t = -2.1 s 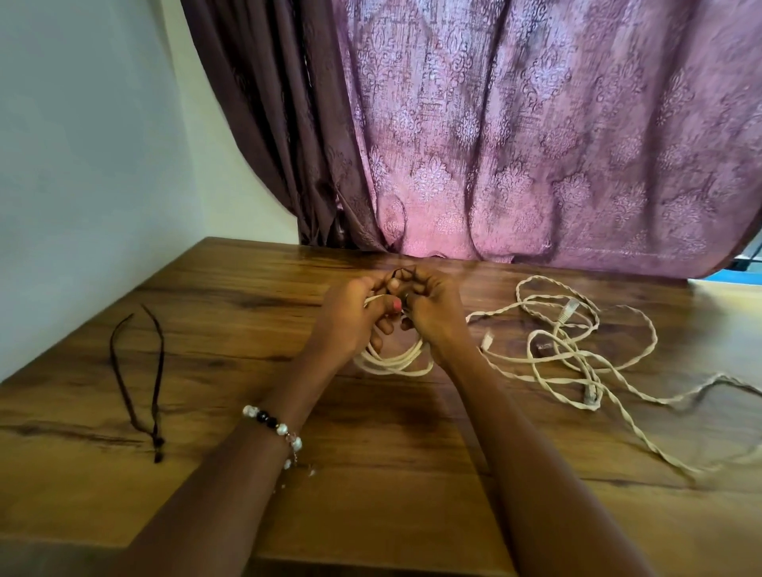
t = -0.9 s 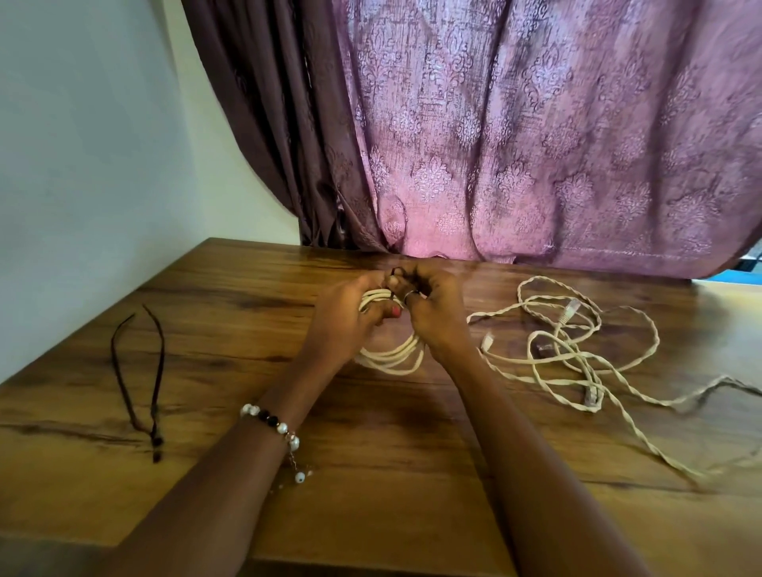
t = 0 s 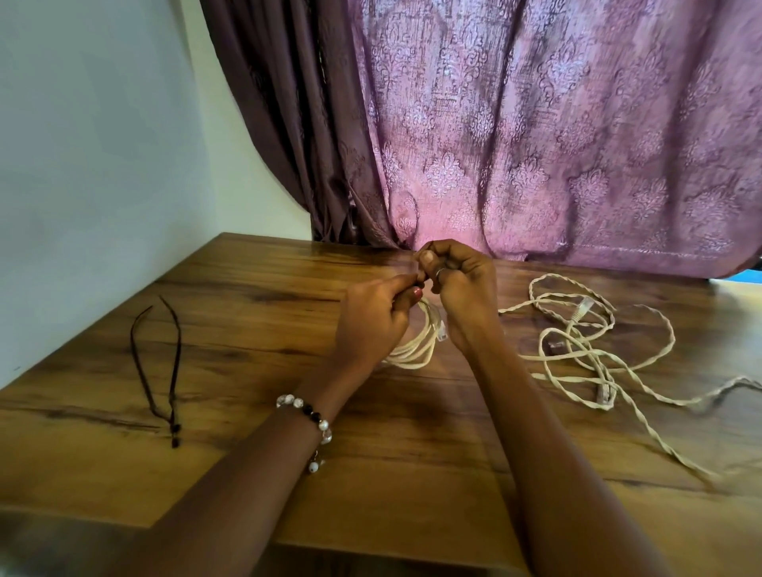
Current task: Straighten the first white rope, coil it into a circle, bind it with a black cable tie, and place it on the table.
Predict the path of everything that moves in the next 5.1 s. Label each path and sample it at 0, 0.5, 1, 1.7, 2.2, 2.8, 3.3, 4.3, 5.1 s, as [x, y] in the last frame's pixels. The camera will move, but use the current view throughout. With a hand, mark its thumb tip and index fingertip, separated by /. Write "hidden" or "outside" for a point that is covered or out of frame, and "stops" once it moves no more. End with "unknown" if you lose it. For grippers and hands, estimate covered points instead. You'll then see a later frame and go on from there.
smooth white coiled cable: [413, 339] [423, 344] [422, 336] [419, 340] [397, 328] [388, 323] [390, 324] [382, 324] [390, 332]
black cable tie: [423, 281] [443, 284] [438, 298] [427, 295] [394, 299] [391, 283] [396, 284] [390, 288] [403, 296]
left hand: [420, 285]/[420, 271] [435, 291]/[434, 285] [433, 312]/[434, 290] [421, 299]/[427, 285] [401, 295]/[397, 281] [388, 287]/[391, 273] [400, 294]/[397, 268] [396, 300]/[389, 275] [402, 309]/[404, 284]
right hand: [424, 258]/[415, 255] [448, 256]/[445, 253] [433, 301]/[424, 288] [413, 320]/[406, 327] [417, 273]/[421, 264] [396, 284]/[390, 274] [404, 282]/[411, 274] [396, 300]/[397, 288] [409, 312]/[407, 298]

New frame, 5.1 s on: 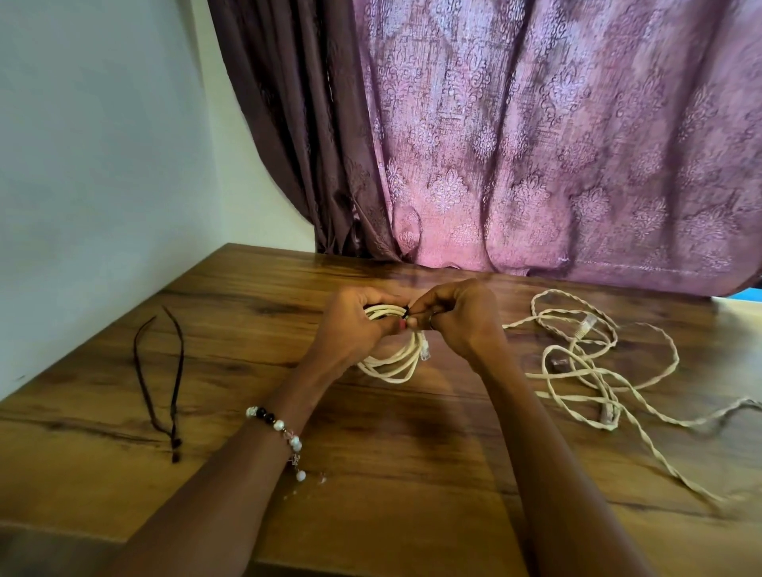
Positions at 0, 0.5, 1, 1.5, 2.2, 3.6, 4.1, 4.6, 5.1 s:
smooth white coiled cable: [393, 347] [389, 348] [388, 348] [391, 341] [390, 346] [401, 354] [390, 328] [556, 350] outside
black cable tie: [406, 312] [402, 311] [399, 309] [398, 306] [399, 308] [415, 319] [390, 293] [558, 308] outside
left hand: [405, 324]/[407, 299] [403, 323]/[405, 299] [397, 325]/[402, 301] [394, 314]/[398, 292] [398, 319]/[401, 297] [406, 326]/[413, 309] [388, 303]/[384, 280] [533, 319]/[520, 311] outside
right hand: [412, 327]/[410, 314] [413, 322]/[415, 299] [415, 312]/[416, 282] [407, 313]/[408, 307] [412, 317]/[408, 312] [421, 299]/[412, 307] [415, 301]/[414, 299] [554, 353]/[560, 330] outside

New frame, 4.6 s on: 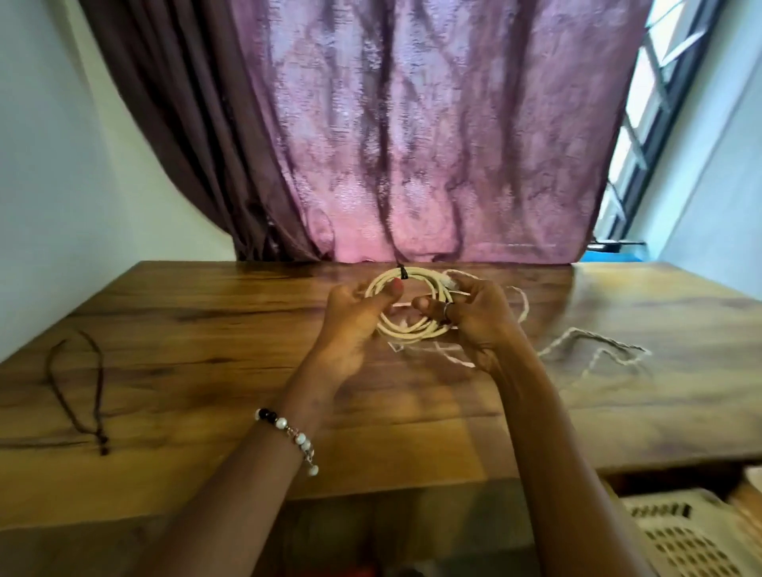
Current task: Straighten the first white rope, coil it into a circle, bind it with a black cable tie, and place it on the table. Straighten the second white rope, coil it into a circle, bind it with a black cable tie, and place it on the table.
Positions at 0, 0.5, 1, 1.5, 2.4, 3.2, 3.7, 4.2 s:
smooth white coiled cable: [410, 305] [674, 357] [703, 379] [694, 366] [707, 372] stops
black cable tie: [402, 272] [670, 326] [717, 362] hidden hidden [698, 359] stops
twisted white cable: [566, 339] [566, 339] [566, 339] [566, 339] [424, 310] [383, 261] [410, 295] [372, 268]
left hand: [401, 286]/[393, 283] [646, 324]/[652, 347] [645, 353]/[648, 355] [568, 305]/[577, 301] [401, 331]/[400, 313] [281, 264]/[291, 260] [348, 260]/[368, 282] [247, 250]/[257, 282]
right hand: [416, 309]/[421, 292] [687, 352]/[688, 346] [738, 350]/[732, 390] [712, 341]/[709, 341] [447, 333]/[435, 313] [489, 284]/[481, 273] [405, 276]/[385, 246] [440, 365]/[425, 293]

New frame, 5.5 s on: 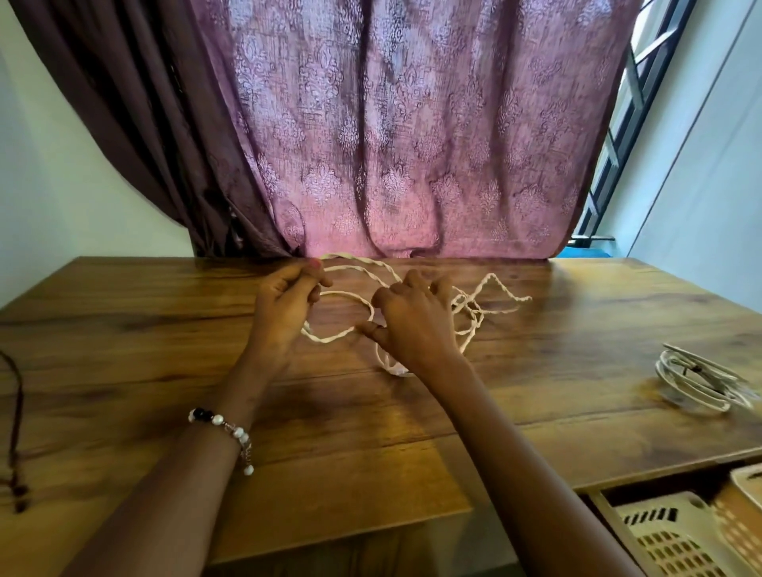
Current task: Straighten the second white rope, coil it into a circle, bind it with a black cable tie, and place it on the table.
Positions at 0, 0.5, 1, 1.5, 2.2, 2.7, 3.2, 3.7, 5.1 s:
twisted white cable: [351, 285] [312, 257] [325, 284] [310, 300] [267, 323] [265, 319] [265, 324] [202, 228] [213, 311]
twisted white cable: [455, 319] [444, 318] [445, 322] [445, 321] [448, 317] [435, 317] [425, 301] [325, 348] [473, 324]
left hand: [317, 266]/[328, 281] [202, 242]/[225, 266] [260, 285]/[242, 284] [244, 309]/[226, 313] [354, 271]/[366, 277] [330, 258]/[343, 261] [387, 319]/[390, 304] [237, 166]/[264, 168] [304, 285]/[304, 276]
right hand: [362, 324]/[384, 314] [515, 306]/[503, 289] [502, 312]/[507, 302] [539, 306]/[531, 299] [514, 258]/[507, 262] [501, 259]/[496, 240] [477, 206]/[477, 198] [336, 361]/[318, 334] [363, 271]/[358, 272]

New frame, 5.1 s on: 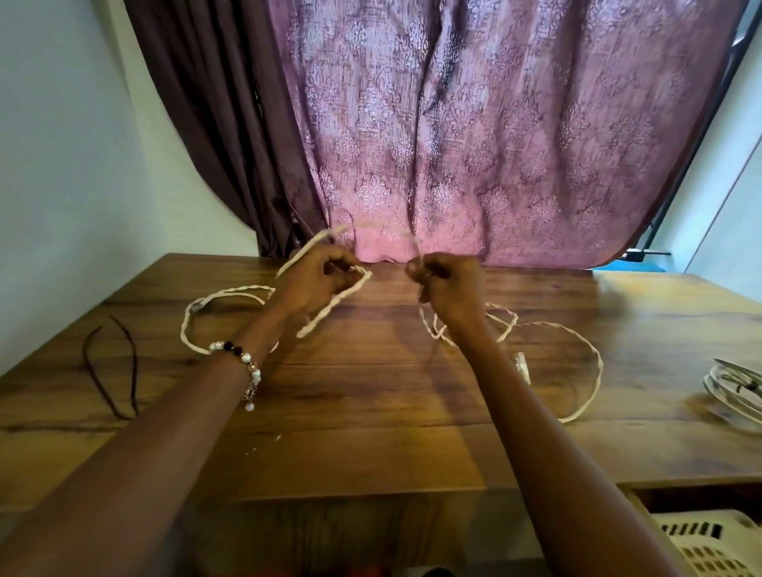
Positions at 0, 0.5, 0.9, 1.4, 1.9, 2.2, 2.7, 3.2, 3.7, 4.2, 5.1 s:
twisted white cable: [286, 297] [271, 295] [290, 305] [358, 329] [340, 342] [334, 336] [339, 308] [338, 303] [340, 302] [333, 286] [372, 292]
twisted white cable: [512, 327] [496, 326] [527, 341] stops
left hand: [359, 280]/[360, 273] [325, 248]/[329, 246] [369, 265]/[369, 266] [347, 295]/[355, 285] [302, 346]/[300, 296] [282, 325]/[299, 279] [255, 283]/[276, 287] [285, 293]/[301, 275] [305, 269]/[312, 287] [232, 229]/[257, 220] [272, 251]/[277, 230]
right hand: [411, 270]/[407, 271] [494, 279]/[490, 289] [437, 299]/[447, 276] [430, 294]/[423, 300] [415, 298]/[393, 285] [314, 302]/[290, 290] [328, 304]/[325, 270] [313, 306]/[323, 251] [312, 285]/[323, 249] [331, 292]/[324, 277] [315, 302]/[310, 295]

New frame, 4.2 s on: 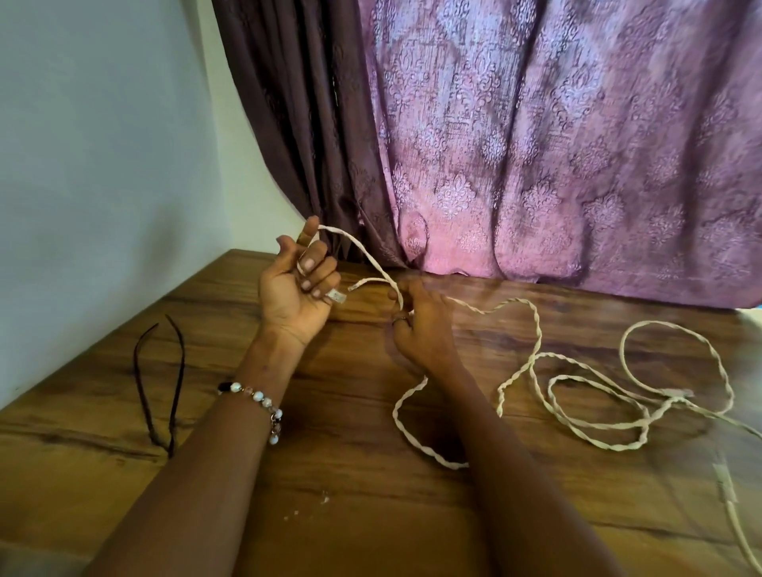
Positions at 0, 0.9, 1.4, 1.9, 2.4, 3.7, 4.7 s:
twisted white cable: [402, 307] [449, 319] [391, 317] [382, 277] [360, 311] [380, 337] [394, 343]
left hand: [293, 233]/[322, 223] [336, 259]/[342, 235] [365, 265]/[384, 306] [322, 246]/[328, 272] [270, 243]/[289, 257] [367, 271]/[359, 309] [379, 288]/[374, 323]
right hand: [399, 313]/[391, 293] [380, 325]/[374, 314] [398, 289]/[407, 280] [445, 288]/[448, 271] [401, 345]/[387, 330] [398, 301]/[394, 313] [413, 302]/[411, 295]

